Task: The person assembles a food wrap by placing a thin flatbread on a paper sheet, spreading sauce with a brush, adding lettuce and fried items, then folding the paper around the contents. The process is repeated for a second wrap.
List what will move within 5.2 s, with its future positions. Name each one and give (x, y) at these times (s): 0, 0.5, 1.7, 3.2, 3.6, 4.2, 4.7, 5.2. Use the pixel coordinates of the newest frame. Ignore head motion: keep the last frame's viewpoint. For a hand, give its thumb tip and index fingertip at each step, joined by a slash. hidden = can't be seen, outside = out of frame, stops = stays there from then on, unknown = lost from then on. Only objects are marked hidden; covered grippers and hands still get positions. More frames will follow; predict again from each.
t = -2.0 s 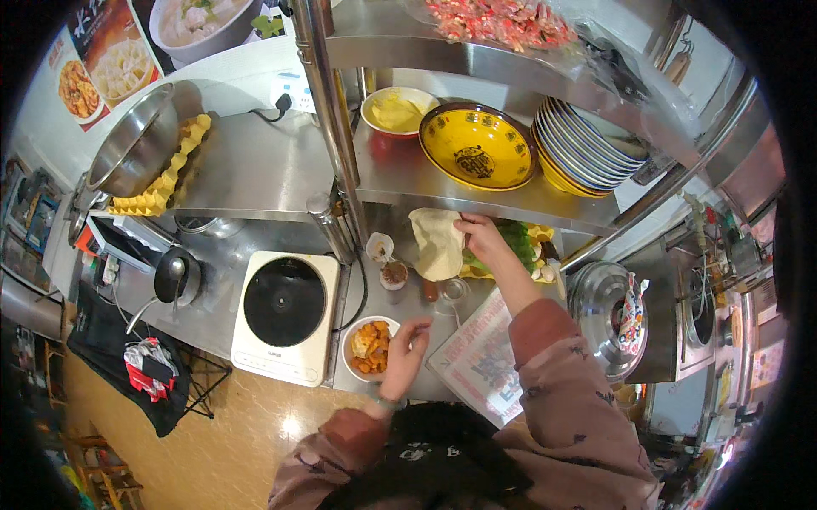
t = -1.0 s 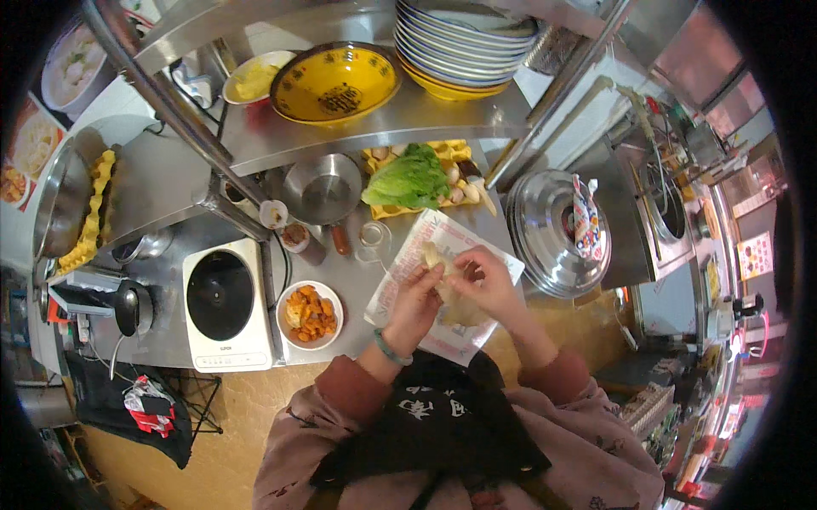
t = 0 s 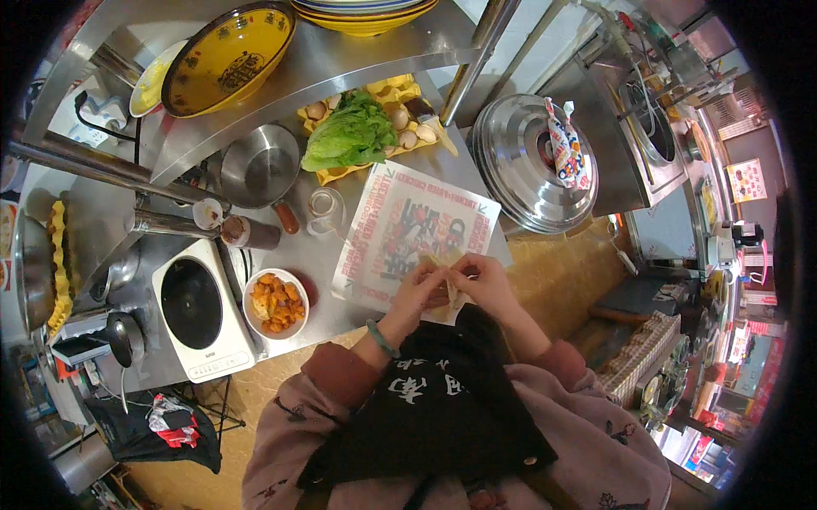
stack of thin flatbreads: (442, 280) (448, 281) (430, 270) (413, 269) (414, 273) (422, 276) (428, 269) (422, 267)
left hand: (442, 269)/(445, 276) (448, 281)/(447, 274) (418, 278)/(415, 246) (399, 291)/(401, 263) (421, 280)/(408, 261) (422, 280)/(412, 266) (423, 283)/(418, 273) (416, 287)/(417, 292)
right hand: (452, 276)/(454, 278) (462, 280)/(464, 265) (456, 251)/(448, 245) (439, 273)/(423, 250) (425, 274)/(418, 265) (425, 267)/(422, 264) (437, 274)/(430, 272) (428, 287)/(428, 288)

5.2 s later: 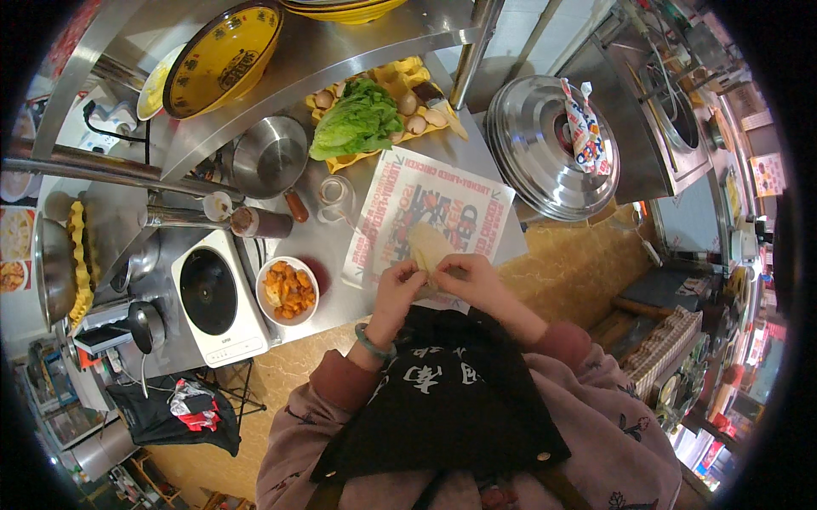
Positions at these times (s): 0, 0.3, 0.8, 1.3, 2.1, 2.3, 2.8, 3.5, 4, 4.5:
stack of thin flatbreads: (430, 255) (440, 258) (422, 272) (409, 255) (275, 229) (270, 226) (259, 154) stops
single thin round flatbread: hidden hidden hidden (452, 243) (468, 217) (484, 228) (458, 221) (443, 201) (421, 222) (423, 220)
left hand: (425, 275)/(425, 280) (413, 269)/(418, 273) (413, 269)/(424, 262) (360, 269)/(377, 255) (217, 245)/(238, 214) (231, 235)/(254, 210) (289, 166)/(296, 156) (388, 208)/(393, 204) (365, 203)/(381, 195) (382, 198)/(389, 196)
right hand: (436, 275)/(437, 276) (467, 245)/(459, 248) (439, 263)/(437, 264) (491, 226)/(470, 215) (502, 217)/(487, 204) (490, 224)/(479, 206) (471, 239)/(460, 199) (490, 210)/(479, 189) (496, 207)/(496, 205) (481, 213)/(478, 195)

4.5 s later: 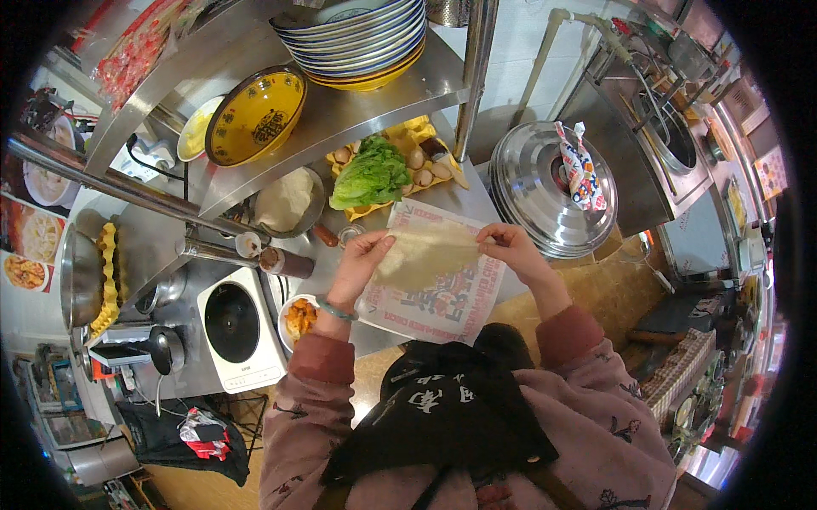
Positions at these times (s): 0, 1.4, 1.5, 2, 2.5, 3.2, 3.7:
single thin round flatbread: (428, 261) (435, 279) stops
wooden-handled sauce brush: (446, 159) (446, 159) (446, 159) (446, 159) (465, 196) (446, 266) (430, 271)
left hand: (392, 243)/(399, 241) (413, 311)/(409, 283) (402, 308)/(392, 281) (412, 319)/(409, 299) (310, 303)/(288, 303) (413, 334)/(418, 317) (411, 344)/(416, 325)
right hand: (480, 254)/(476, 238) (474, 276)/(475, 269) (471, 278)/(469, 268) (458, 175)/(465, 174) (509, 219)/(507, 213) (455, 254)/(454, 252) (439, 246)/(440, 249)

